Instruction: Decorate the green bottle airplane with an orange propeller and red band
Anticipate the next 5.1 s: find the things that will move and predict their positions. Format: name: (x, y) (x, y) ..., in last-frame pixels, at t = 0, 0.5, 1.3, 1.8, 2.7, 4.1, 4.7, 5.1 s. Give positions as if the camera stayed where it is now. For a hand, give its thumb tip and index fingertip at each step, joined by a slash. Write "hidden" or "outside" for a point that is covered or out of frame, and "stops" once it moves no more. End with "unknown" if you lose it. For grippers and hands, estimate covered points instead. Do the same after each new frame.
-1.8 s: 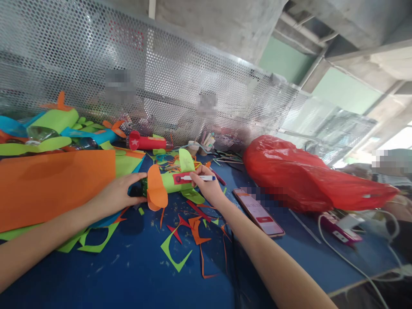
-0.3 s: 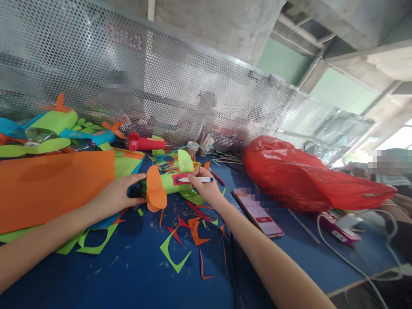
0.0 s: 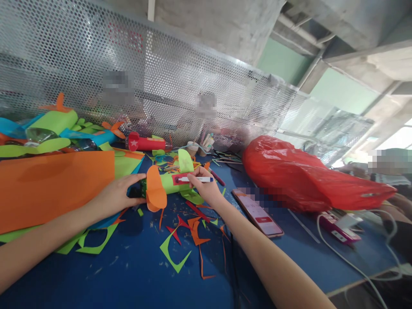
right hand: (187, 175)/(194, 179) (189, 175)/(194, 179) (192, 171)/(198, 176) (195, 169)/(200, 175) (192, 173)/(197, 178) stops

